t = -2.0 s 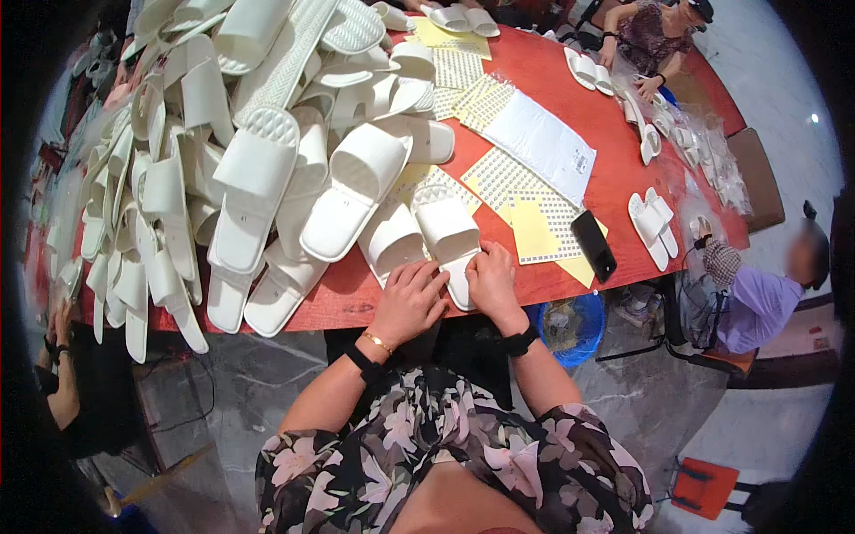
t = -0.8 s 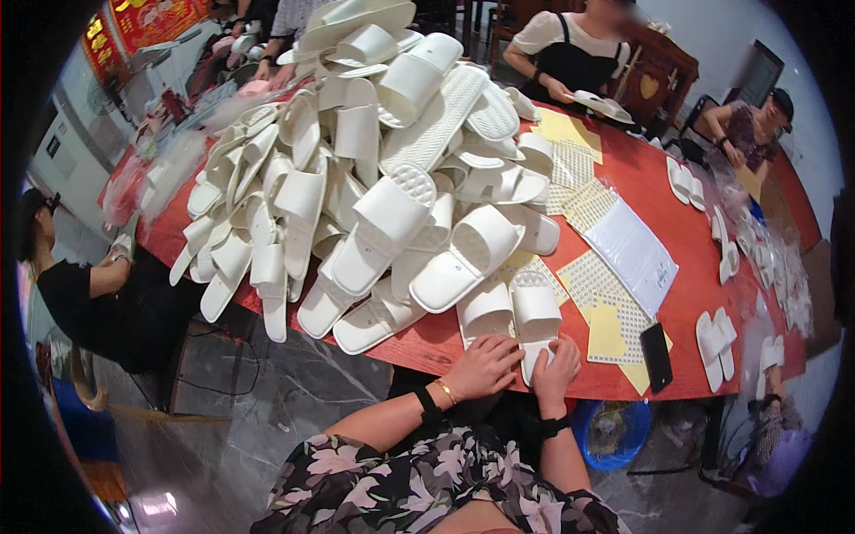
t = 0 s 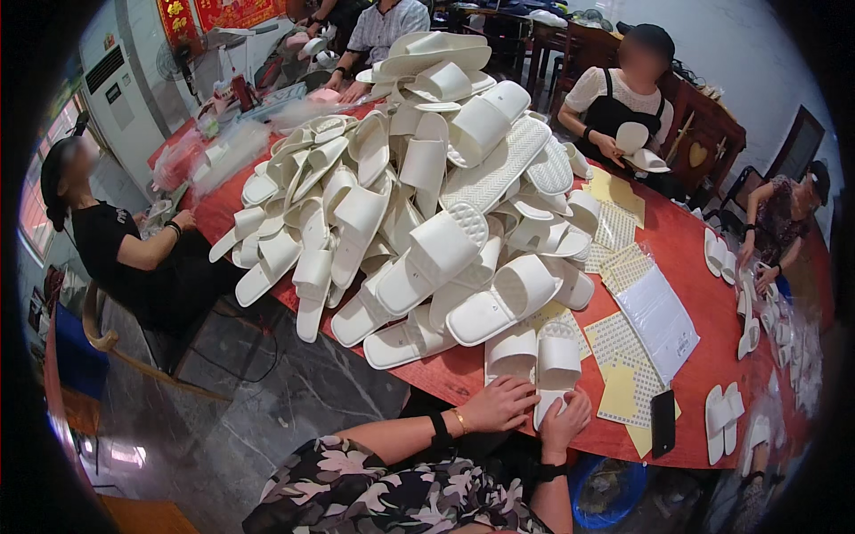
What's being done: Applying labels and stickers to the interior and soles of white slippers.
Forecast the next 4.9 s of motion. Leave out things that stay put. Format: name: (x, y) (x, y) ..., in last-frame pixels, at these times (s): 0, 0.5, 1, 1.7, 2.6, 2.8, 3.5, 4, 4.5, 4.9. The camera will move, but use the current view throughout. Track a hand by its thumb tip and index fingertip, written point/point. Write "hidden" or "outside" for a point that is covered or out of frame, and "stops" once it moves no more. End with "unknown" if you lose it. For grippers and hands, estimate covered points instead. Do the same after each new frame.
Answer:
left hand: (525, 418)/(539, 396) (526, 417)/(537, 397) (526, 418)/(537, 398) (558, 411)/(579, 395) outside outside (351, 523)/outside outside (322, 524)/outside (335, 533)/outside

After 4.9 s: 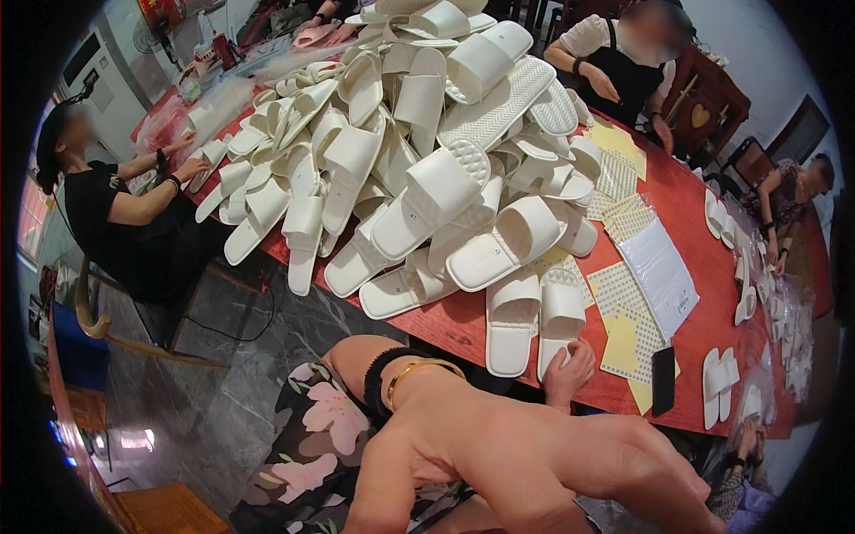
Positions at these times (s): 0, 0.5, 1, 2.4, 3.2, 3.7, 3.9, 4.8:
clear plastic jar with red label: hidden hidden hidden (557, 406) (557, 406) (557, 406) (557, 406) (548, 438)
left hand: outside outside (517, 527)/outside (506, 344)/(508, 342) (521, 345)/(521, 338) (513, 343)/(515, 335) (509, 345)/(514, 336) (505, 370)/(512, 355)
right hand: (564, 351)/(573, 346) (563, 352)/(573, 345) (562, 352)/(574, 346) (549, 341)/(561, 338) (574, 371)/(574, 368) (533, 433)/(529, 437) (532, 424)/(534, 426) (526, 440)/(553, 435)

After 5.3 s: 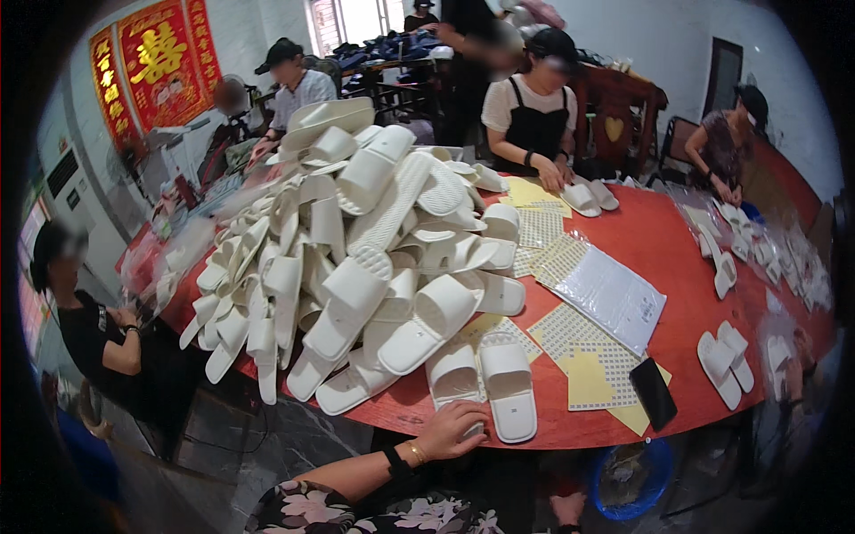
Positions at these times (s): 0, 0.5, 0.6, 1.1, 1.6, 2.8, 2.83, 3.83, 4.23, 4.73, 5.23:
clear plastic jar with red label: (566, 507) (582, 478) (580, 480) (535, 444) (527, 481) (529, 476) (528, 476) (527, 471) (530, 472) (521, 471) (529, 472)
red jar lid: hidden (611, 483) (598, 483) (548, 433) (520, 467) (522, 457) (523, 456) (515, 453) (519, 461) (511, 453) (513, 460)
left hand: (481, 437)/(484, 419) (534, 492)/(568, 444) (541, 499)/(580, 445) (531, 479)/(524, 397) (509, 501)/(547, 430) (507, 484)/(549, 427) (507, 485)/(549, 427) (520, 475)/(516, 417) (521, 484)/(540, 425) (519, 473)/(513, 419) (503, 486)/(536, 429)
right hand: (551, 500)/(585, 480) (595, 502)/(634, 455) (582, 504)/(620, 451) (524, 493)/(573, 430) (496, 501)/(542, 439) (505, 489)/(558, 438) (505, 489)/(558, 439) (498, 486)/(545, 443) (504, 485)/(550, 441) (500, 484)/(538, 443) (512, 488)/(556, 446)

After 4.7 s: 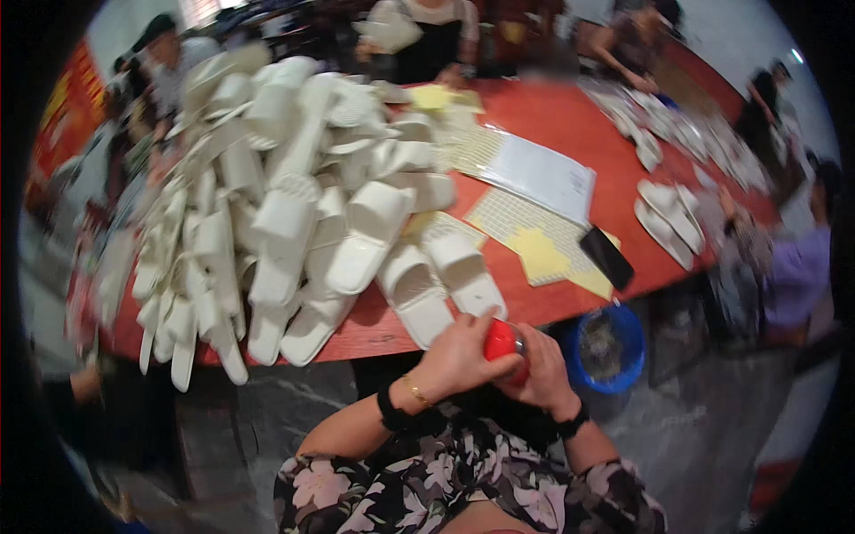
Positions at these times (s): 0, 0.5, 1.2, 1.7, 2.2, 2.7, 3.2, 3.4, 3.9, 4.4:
clear plastic jar with red label: (514, 360) (524, 358) (639, 259) (632, 240) (641, 256) (639, 233) (631, 234) (633, 231) (633, 237) (635, 239)
red jar lid: (500, 343) (504, 348) (459, 315) (455, 317) (471, 311) (471, 307) (459, 315) stops
left hand: (515, 360)/(490, 308) (504, 379)/(516, 312) (472, 335)/(455, 291) (470, 336)/(451, 290) (485, 331)/(465, 291) (490, 327)/(464, 282) (477, 334)/(456, 294) (472, 335)/(450, 288) stops
right hand: (498, 380)/(522, 326) (511, 381)/(540, 325) (633, 286)/(663, 241) (634, 264)/(649, 219) (637, 254)/(640, 227) (646, 254)/(654, 210) (626, 252)/(631, 224) (636, 259)/(647, 214) stops

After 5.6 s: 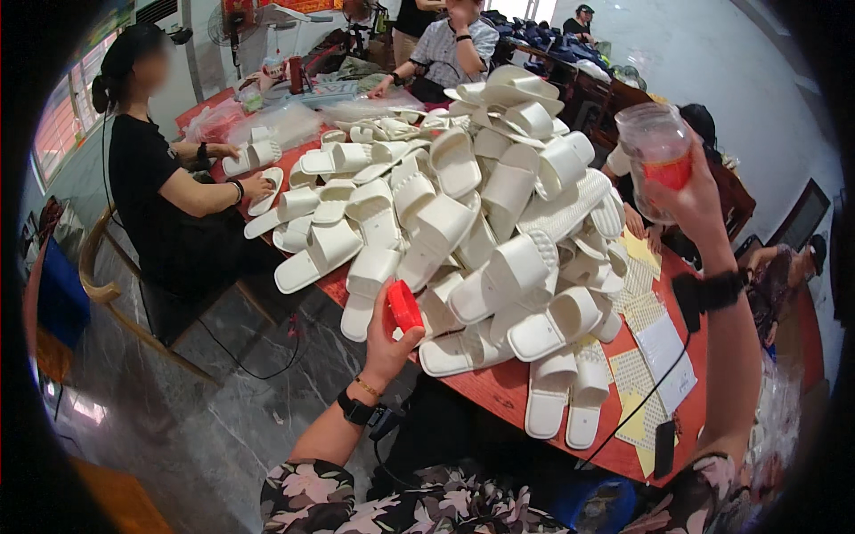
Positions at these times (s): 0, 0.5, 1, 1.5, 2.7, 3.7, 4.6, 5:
clear plastic jar with red label: (659, 160) (513, 77) (472, 82) (467, 75) (440, 75) (443, 85) (448, 80) (473, 55)
red jar lid: (403, 308) (408, 289) (423, 310) stops
left hand: (429, 332)/(393, 278) (431, 303)/(391, 266) (444, 330)/(408, 285) (447, 332)/(411, 286) stops
right hand: (650, 181)/(676, 121) (510, 96)/(538, 52) (471, 104)/(495, 57) (466, 95)/(486, 51) (445, 95)/(452, 47) (460, 89)/(443, 64) (463, 92)/(451, 55) (473, 76)/(497, 35)

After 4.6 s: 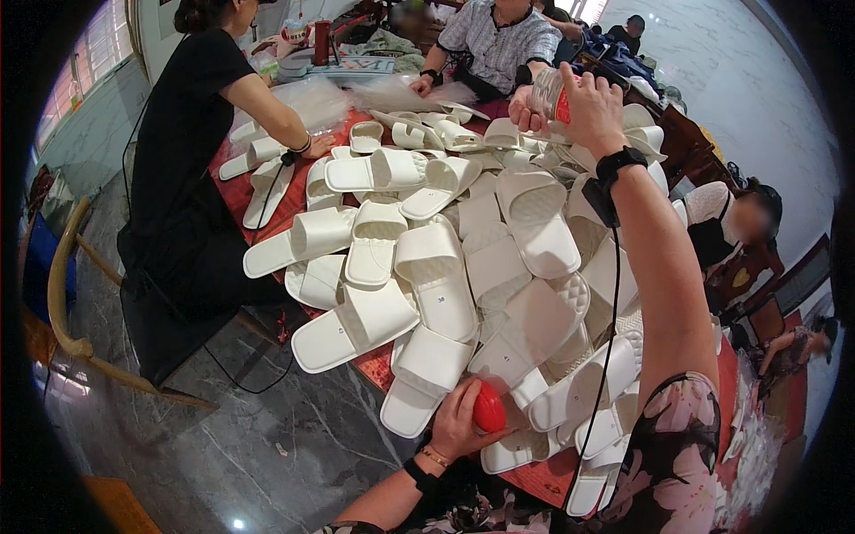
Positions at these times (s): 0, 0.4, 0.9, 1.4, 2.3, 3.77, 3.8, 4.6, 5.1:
clear plastic jar with red label: (553, 96) (604, 78) (669, 372) (643, 505) outside outside stops
red jar lid: (489, 407) (487, 403) (510, 434) (615, 497) outside outside stops
left hand: (508, 430)/(476, 380) (507, 426)/(475, 377) (528, 454)/(503, 406) (606, 523)/(630, 468) outside/(666, 529) outside/(658, 525) outside/(659, 530) outside/(649, 513) outside/(664, 515)
right hand: (569, 118)/(565, 65) (596, 107)/(640, 63) (640, 417)/(706, 340) (631, 524)/(658, 490) outside/(645, 529) outside/(646, 525) stops

